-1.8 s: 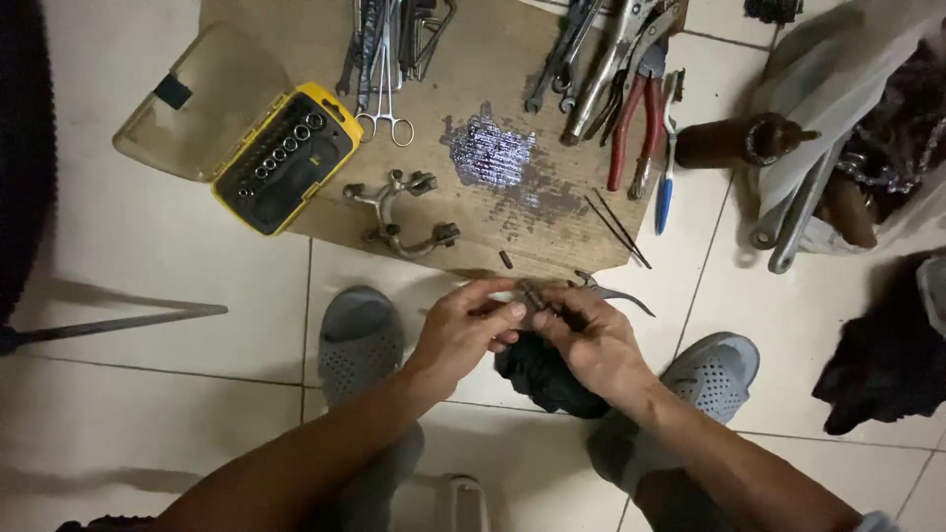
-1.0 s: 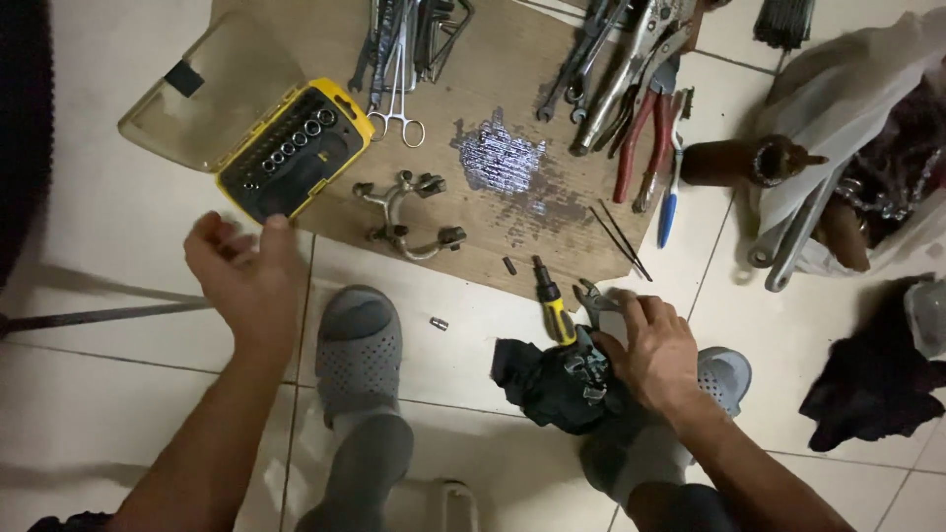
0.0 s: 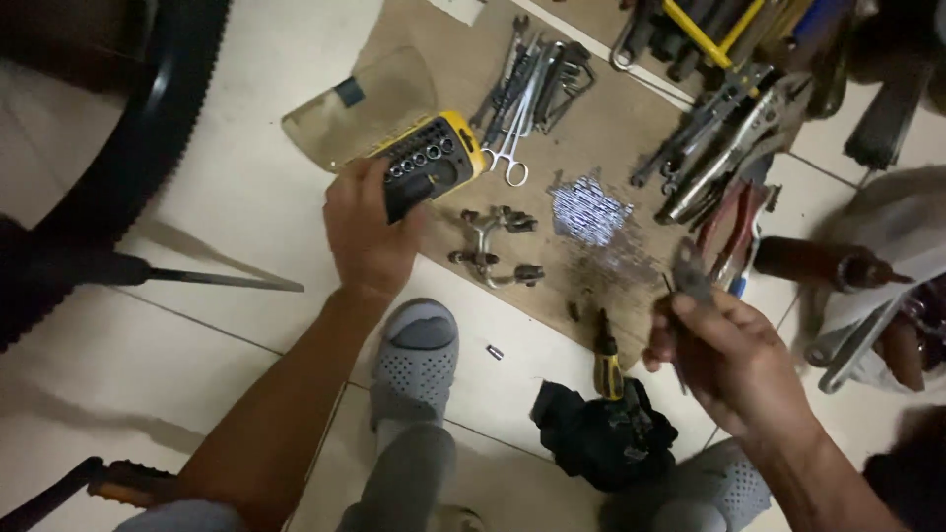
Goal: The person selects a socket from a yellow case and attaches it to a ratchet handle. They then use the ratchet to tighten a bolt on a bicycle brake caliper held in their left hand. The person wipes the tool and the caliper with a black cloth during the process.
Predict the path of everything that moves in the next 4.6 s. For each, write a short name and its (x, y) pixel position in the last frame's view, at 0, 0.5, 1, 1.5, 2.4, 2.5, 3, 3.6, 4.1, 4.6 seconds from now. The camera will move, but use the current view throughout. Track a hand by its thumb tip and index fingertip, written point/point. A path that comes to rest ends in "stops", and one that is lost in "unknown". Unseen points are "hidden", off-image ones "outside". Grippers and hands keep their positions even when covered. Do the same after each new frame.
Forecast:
yellow socket case with clear lid: (423, 163) (442, 168) (450, 171) (443, 177) (449, 183) stops
grey metal pliers: (690, 287) (462, 226) (449, 207) (461, 197) (455, 218) (456, 213) (454, 202) (458, 204) (450, 205) (446, 206)
left hand: (420, 208)/(388, 159) (443, 217)/(412, 142) (440, 230)/(423, 148) (454, 226)/(418, 153) (456, 227)/(415, 156) stops
right hand: (685, 304)/(663, 310) (482, 189)/(466, 210) (475, 172)/(457, 192) (482, 181)/(471, 210) (453, 201)/(458, 234) (455, 198)/(460, 233) (449, 202)/(466, 232) (454, 209)/(479, 229) (453, 213)/(474, 242) (451, 215)/(471, 245)

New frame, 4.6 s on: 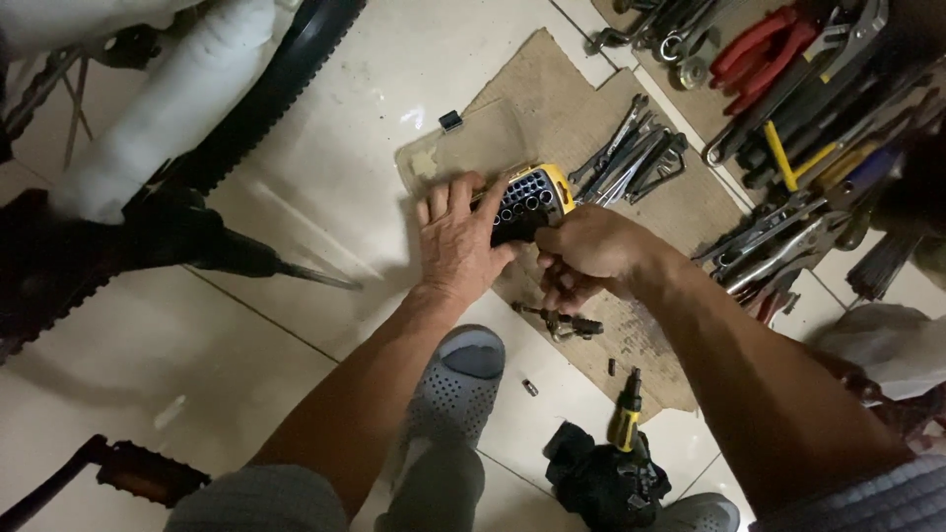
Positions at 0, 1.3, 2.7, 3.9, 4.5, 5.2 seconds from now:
grey metal pliers: (541, 229) (533, 227) (521, 245) (554, 236) stops
left hand: (513, 245)/(503, 175) (529, 251)/(503, 180) (489, 223)/(516, 179) (522, 259)/(513, 182) stops
right hand: (533, 236)/(545, 270) (540, 259)/(535, 265) (506, 272)/(518, 273) (563, 251)/(566, 259) (557, 269)/(570, 270) (550, 244)/(565, 275)

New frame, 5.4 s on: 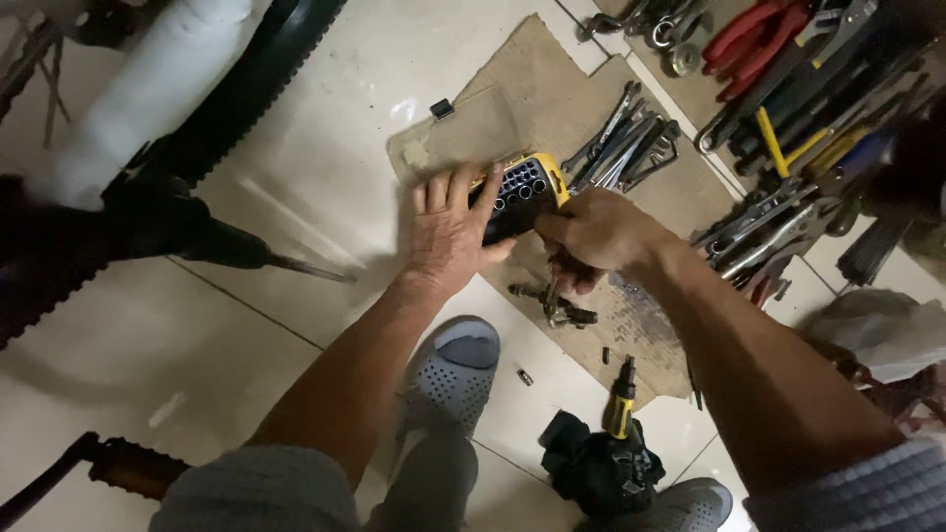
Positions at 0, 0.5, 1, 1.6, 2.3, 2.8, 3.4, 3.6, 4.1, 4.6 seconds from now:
yellow and black ratchet driver: (621, 400) (621, 400) (621, 400) (621, 400) (621, 400) (632, 399) (700, 458) (699, 461) (713, 468) (696, 461)
grey metal pliers: (541, 217) (530, 221) (525, 225) (580, 300) (619, 397) (662, 424) stops
small steel socket: hidden hidden (522, 218) (537, 285) (587, 375) (616, 373) (629, 387) (629, 392) (642, 402) (635, 396)
left hand: (511, 243)/(501, 163) (519, 247)/(507, 169) (495, 251)/(516, 171) (539, 296)/(532, 276) (581, 372)/(586, 365) (611, 357)/(615, 368) (629, 374)/(621, 386) (630, 380)/(620, 388) (638, 387)/(636, 396) (660, 397)/(664, 404)
right hand: (536, 223)/(550, 256) (517, 227)/(513, 255) (513, 257)/(525, 268) (526, 339)/(545, 356) (578, 426)/(586, 422) (601, 403)/(629, 400) (664, 461)/(675, 428) (668, 464)/(676, 432) (683, 469)/(689, 439) (682, 468)/(664, 438)

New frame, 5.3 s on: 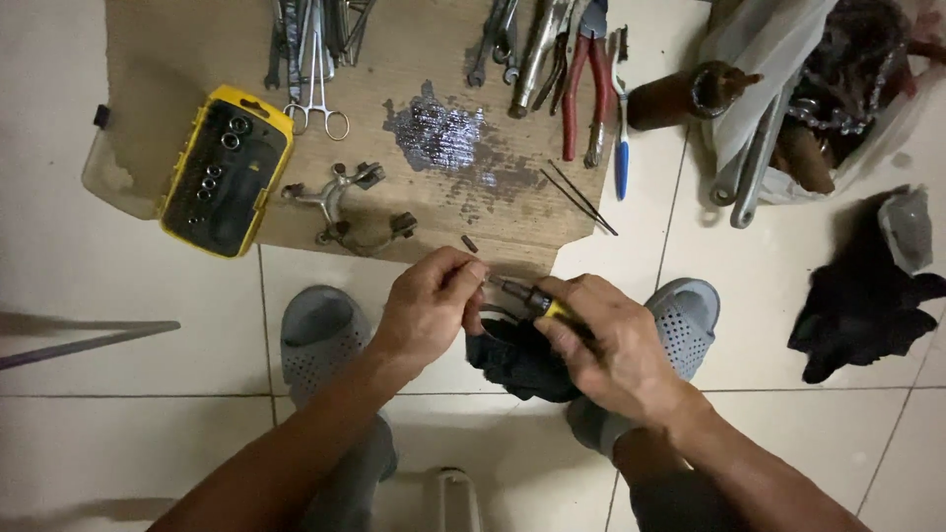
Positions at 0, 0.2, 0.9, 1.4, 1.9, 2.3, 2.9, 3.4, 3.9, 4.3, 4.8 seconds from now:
yellow and black ratchet driver: (553, 309) (569, 301) (574, 311) (549, 346) (556, 347) (553, 321) (567, 317) (565, 322) (561, 322) (551, 324) (583, 319)
small steel socket: (485, 276) (483, 275) (478, 271) (475, 268) (475, 268) (476, 269) (486, 283) (520, 307) (525, 312) (489, 292) (452, 271)
small dark driver bit: (495, 281) (518, 271) hidden hidden hidden hidden (532, 290) hidden hidden hidden (459, 262)
left hand: (478, 263)/(486, 286) (478, 280)/(477, 274) (528, 277)/(521, 279) (506, 329)/(496, 350) (526, 326)/(511, 349) (474, 293)/(468, 261) (495, 291)/(494, 271) (514, 311)/(525, 291) (516, 314)/(526, 303) (517, 313)/(518, 320) (450, 265)/(459, 277)
right hand: (541, 323)/(535, 288) (555, 324)/(550, 287) (560, 329)/(551, 296) (551, 364)/(535, 331) (538, 353)/(523, 348) (545, 323)/(534, 328) (550, 324)/(537, 323) (548, 334)/(536, 327) (552, 335)/(539, 315) (546, 333)/(541, 321) (567, 328)/(554, 317)

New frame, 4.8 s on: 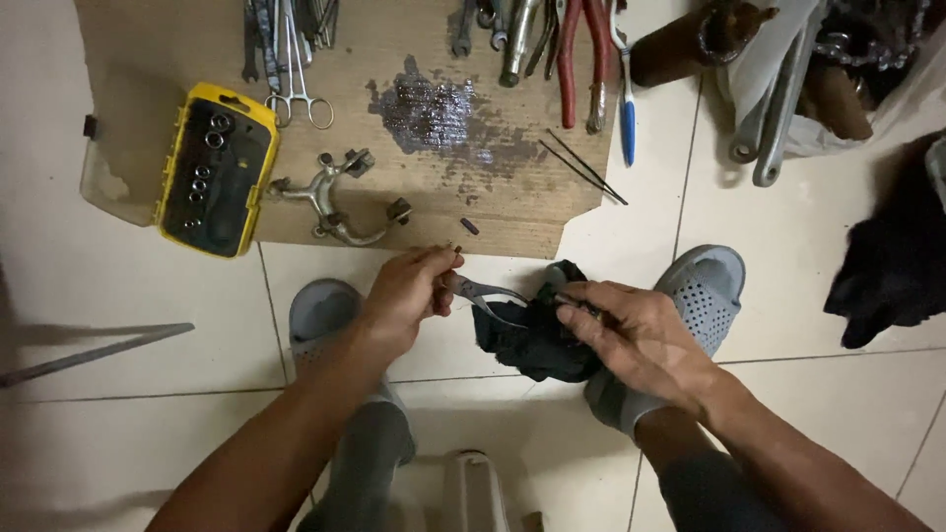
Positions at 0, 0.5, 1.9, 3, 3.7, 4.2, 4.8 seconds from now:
yellow and black ratchet driver: (582, 307) (577, 305) (552, 229) (598, 325) (621, 303) (620, 302) (608, 334)
small steel socket: (451, 260) (439, 259) (448, 293) (529, 278) (531, 280) stops
small dark adapter bit: (469, 226) (469, 226) hidden (547, 281) (545, 283) (547, 279) hidden
left hand: (450, 253)/(461, 265) (432, 252)/(454, 266) (448, 290)/(458, 279) (512, 254)/(523, 268) (524, 273)/(517, 275) (536, 287)/(527, 276) (524, 279)/(533, 259)
right hand: (570, 315)/(557, 303) (569, 316)/(558, 301) (473, 232)/(472, 224) (564, 289)/(570, 269) (549, 287)/(552, 270) (552, 287)/(550, 274) (589, 288)/(595, 275)

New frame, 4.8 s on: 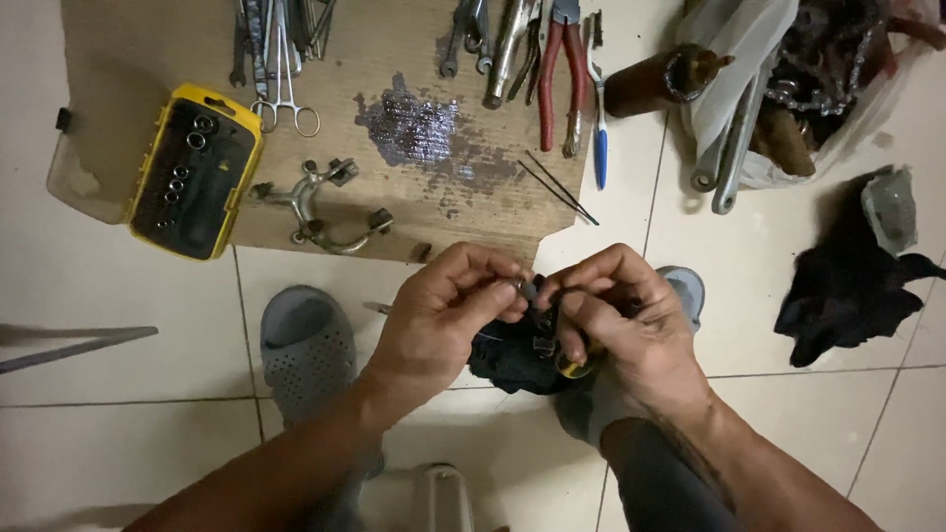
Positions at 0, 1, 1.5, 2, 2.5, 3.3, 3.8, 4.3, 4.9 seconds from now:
yellow and black ratchet driver: (587, 343) (605, 322) (601, 324) (605, 311) (583, 319) (618, 301) (591, 320) (577, 342) (574, 325)
small dark adapter bit: hidden (539, 300) (537, 300) (533, 291) (523, 296) (557, 281) (532, 301) hidden hidden
left hand: (508, 289)/(518, 270) (516, 304)/(525, 290) (515, 298)/(525, 290) (512, 298)/(517, 286) (504, 294)/(509, 288) (490, 280)/(496, 273) (512, 301)/(525, 296) (512, 294)/(522, 286) (515, 307)/(524, 295)
right hand: (570, 299)/(576, 287) (544, 312)/(546, 284) (542, 312)/(538, 282) (544, 302)/(546, 288) (531, 308)/(532, 303) (565, 288)/(565, 287) (532, 310)/(530, 304) (559, 337)/(535, 284) (552, 338)/(540, 299)

